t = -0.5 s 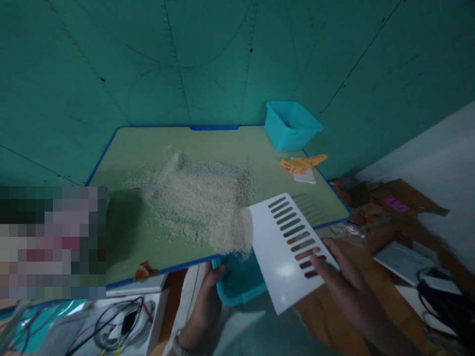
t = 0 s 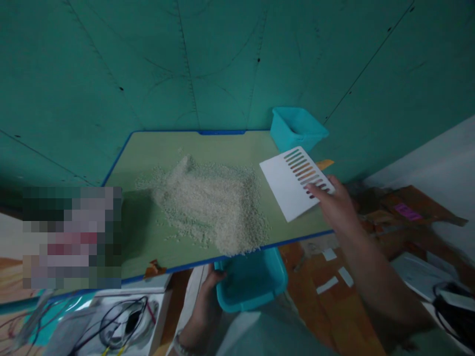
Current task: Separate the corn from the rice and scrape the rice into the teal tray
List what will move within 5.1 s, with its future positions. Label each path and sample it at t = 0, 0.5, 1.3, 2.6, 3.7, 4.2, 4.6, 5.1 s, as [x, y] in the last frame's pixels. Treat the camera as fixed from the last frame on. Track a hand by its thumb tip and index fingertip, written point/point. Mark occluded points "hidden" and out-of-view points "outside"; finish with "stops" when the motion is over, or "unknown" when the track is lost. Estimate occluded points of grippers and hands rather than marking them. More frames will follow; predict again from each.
white slotted scraper: [295, 182] [273, 165] [277, 227] [280, 187] [287, 246] [304, 205] [283, 209] [272, 224]
right hand: [304, 182]/[313, 182] [280, 164]/[283, 163] [286, 230]/[281, 232] [289, 187]/[292, 184] [296, 249]/[292, 249] [314, 209]/[314, 207] [293, 210]/[294, 211] [279, 226]/[280, 228]

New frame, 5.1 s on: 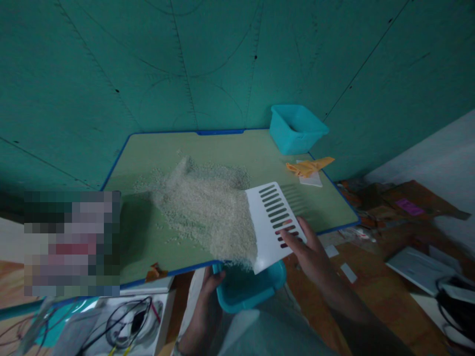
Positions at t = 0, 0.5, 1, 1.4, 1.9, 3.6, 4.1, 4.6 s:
white slotted scraper: [272, 224] [286, 244] [283, 171] [259, 168] [269, 193] [278, 163] [275, 159] [276, 176]
right hand: [280, 227]/[281, 228] [297, 248]/[293, 248] [292, 173]/[295, 170] [270, 165]/[269, 161] [279, 190]/[277, 186] [284, 165]/[289, 165] [280, 161]/[284, 161] [285, 176]/[287, 174]

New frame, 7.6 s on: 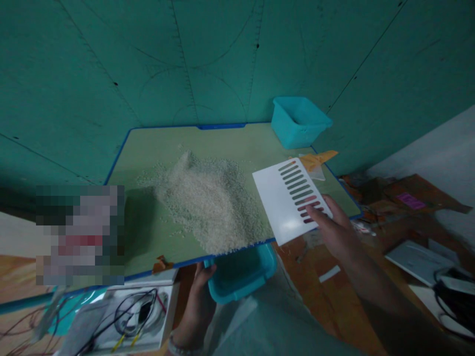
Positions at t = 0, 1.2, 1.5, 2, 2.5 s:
white slotted scraper: [291, 199] [275, 196] [229, 208] [170, 224] [202, 199]
teal tray: [240, 271] [243, 271] [242, 274] [232, 279] [239, 274]
pile of rice: [210, 203] [210, 203] [210, 203] [210, 203] [228, 231]
right hand: [305, 204]/[302, 204] [287, 205]/[289, 206] [244, 210]/[247, 211] [183, 231]/[186, 227] [214, 203]/[217, 201]

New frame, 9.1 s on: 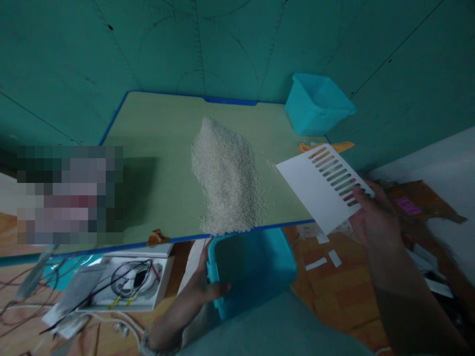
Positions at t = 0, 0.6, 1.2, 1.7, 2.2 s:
white slotted scraper: [325, 185] [322, 192] [308, 195] [305, 205] [302, 235]
teal tray: [251, 267] [232, 260] [244, 262] [238, 257] [235, 259]
left hand: [225, 278]/[217, 237] [203, 253]/[207, 236] [219, 257]/[219, 235] [205, 250]/[206, 241] [207, 249]/[208, 237]
right hand: [349, 188]/[356, 182] [347, 190]/[352, 187] [332, 192]/[333, 189] [327, 199]/[325, 197] [330, 222]/[327, 219]

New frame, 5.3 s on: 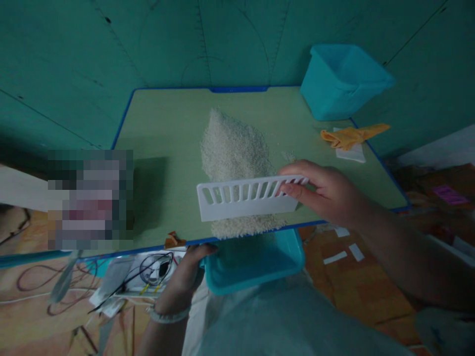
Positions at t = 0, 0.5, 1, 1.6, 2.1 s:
white slotted scraper: [251, 197] [254, 203] [251, 204] [257, 201] [263, 199]
pile of rice: [236, 163] [234, 164] [234, 163] [233, 162] [204, 153]
left hand: [213, 247]/[209, 244] [214, 249]/[211, 246] [214, 250]/[213, 242] [215, 249]/[216, 235] unknown
right hand: [280, 188]/[270, 184] [282, 194]/[273, 191] [279, 194]/[268, 190] [287, 190]/[278, 188] [278, 195]/[292, 194]

